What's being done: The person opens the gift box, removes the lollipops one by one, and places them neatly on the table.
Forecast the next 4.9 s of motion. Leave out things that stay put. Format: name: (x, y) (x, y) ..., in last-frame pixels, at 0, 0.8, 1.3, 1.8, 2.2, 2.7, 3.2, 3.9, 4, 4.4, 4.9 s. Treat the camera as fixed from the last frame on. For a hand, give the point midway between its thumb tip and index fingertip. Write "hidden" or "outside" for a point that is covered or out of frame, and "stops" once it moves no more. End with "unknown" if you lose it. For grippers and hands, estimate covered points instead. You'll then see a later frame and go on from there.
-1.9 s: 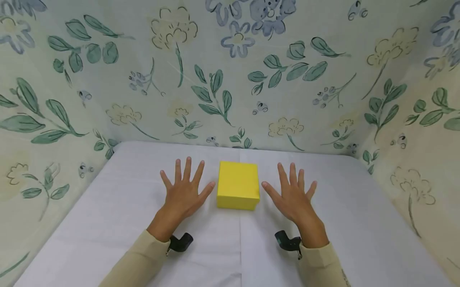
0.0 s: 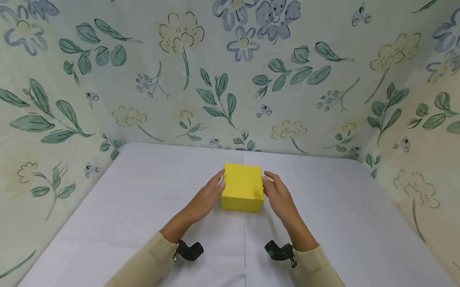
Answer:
yellow box lid: (243, 183) (242, 181) (243, 181) (242, 178) (235, 175) (216, 165) (200, 168) (192, 170) (190, 170) (188, 170) (184, 172)
left hand: (228, 177) (227, 175) (225, 173) (224, 171) (218, 166) (197, 155) (184, 154) (178, 156) (175, 156) (170, 157) (167, 159)
right hand: (267, 175) (267, 175) (267, 172) (268, 170) (264, 170) (244, 157) (229, 155) (215, 165) (212, 167) (206, 171) (202, 171)

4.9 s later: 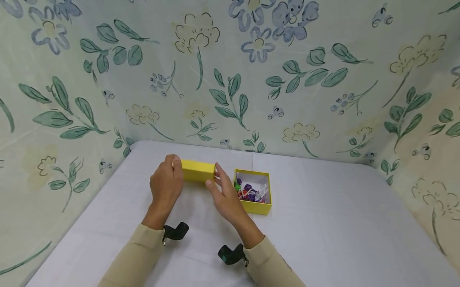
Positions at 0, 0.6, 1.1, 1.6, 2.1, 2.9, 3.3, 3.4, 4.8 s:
left hand: (179, 159) (176, 168) (175, 173) (176, 176) (176, 168) (220, 166) (234, 165) (236, 166) (239, 175)
right hand: (214, 172) (212, 180) (209, 188) (209, 188) (210, 183) (229, 168) (244, 164) (247, 163) (244, 173)

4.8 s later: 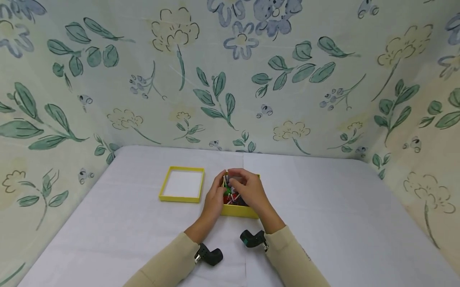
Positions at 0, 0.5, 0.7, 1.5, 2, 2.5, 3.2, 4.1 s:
purple lollipop: (227, 185) (227, 185) (227, 185) (228, 184) (231, 181) (238, 184) (245, 176) (273, 175)
right hand: (232, 176) (232, 177) (231, 178) (232, 182) (237, 179) (251, 176) (263, 171) (294, 169)

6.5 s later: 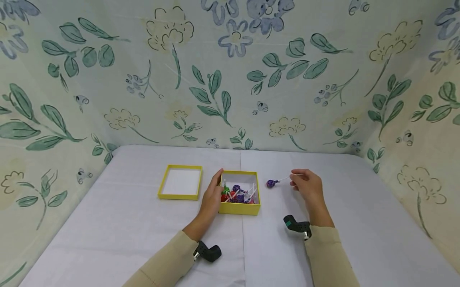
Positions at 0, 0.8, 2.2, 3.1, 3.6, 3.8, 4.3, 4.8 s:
pink lollipop: (228, 199) (228, 199) (228, 199) (230, 198) (234, 194) (234, 191) (242, 181) (253, 176)
right hand: (297, 173) (265, 172) (241, 194) (244, 189) (249, 183) (252, 181) (264, 175) (277, 171)

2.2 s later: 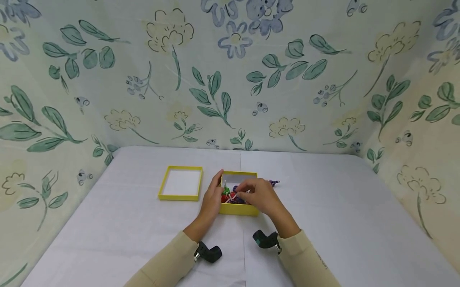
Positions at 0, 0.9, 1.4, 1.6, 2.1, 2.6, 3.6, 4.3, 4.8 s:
pink lollipop: (228, 200) (230, 198) (234, 194) (234, 191) (242, 182) (253, 177) (271, 176) (273, 185) (273, 191)
right hand: (241, 194) (244, 189) (249, 184) (252, 181) (264, 175) (276, 172) (293, 172) (294, 181) (292, 186)

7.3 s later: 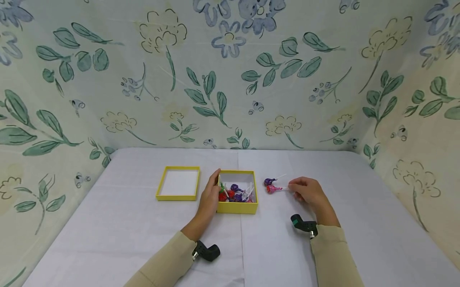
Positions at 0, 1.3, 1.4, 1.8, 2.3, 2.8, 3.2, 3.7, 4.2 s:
right hand: (294, 184) (266, 177) (262, 178) (249, 182) (234, 185) (230, 193) (229, 195) (230, 195) (232, 189)

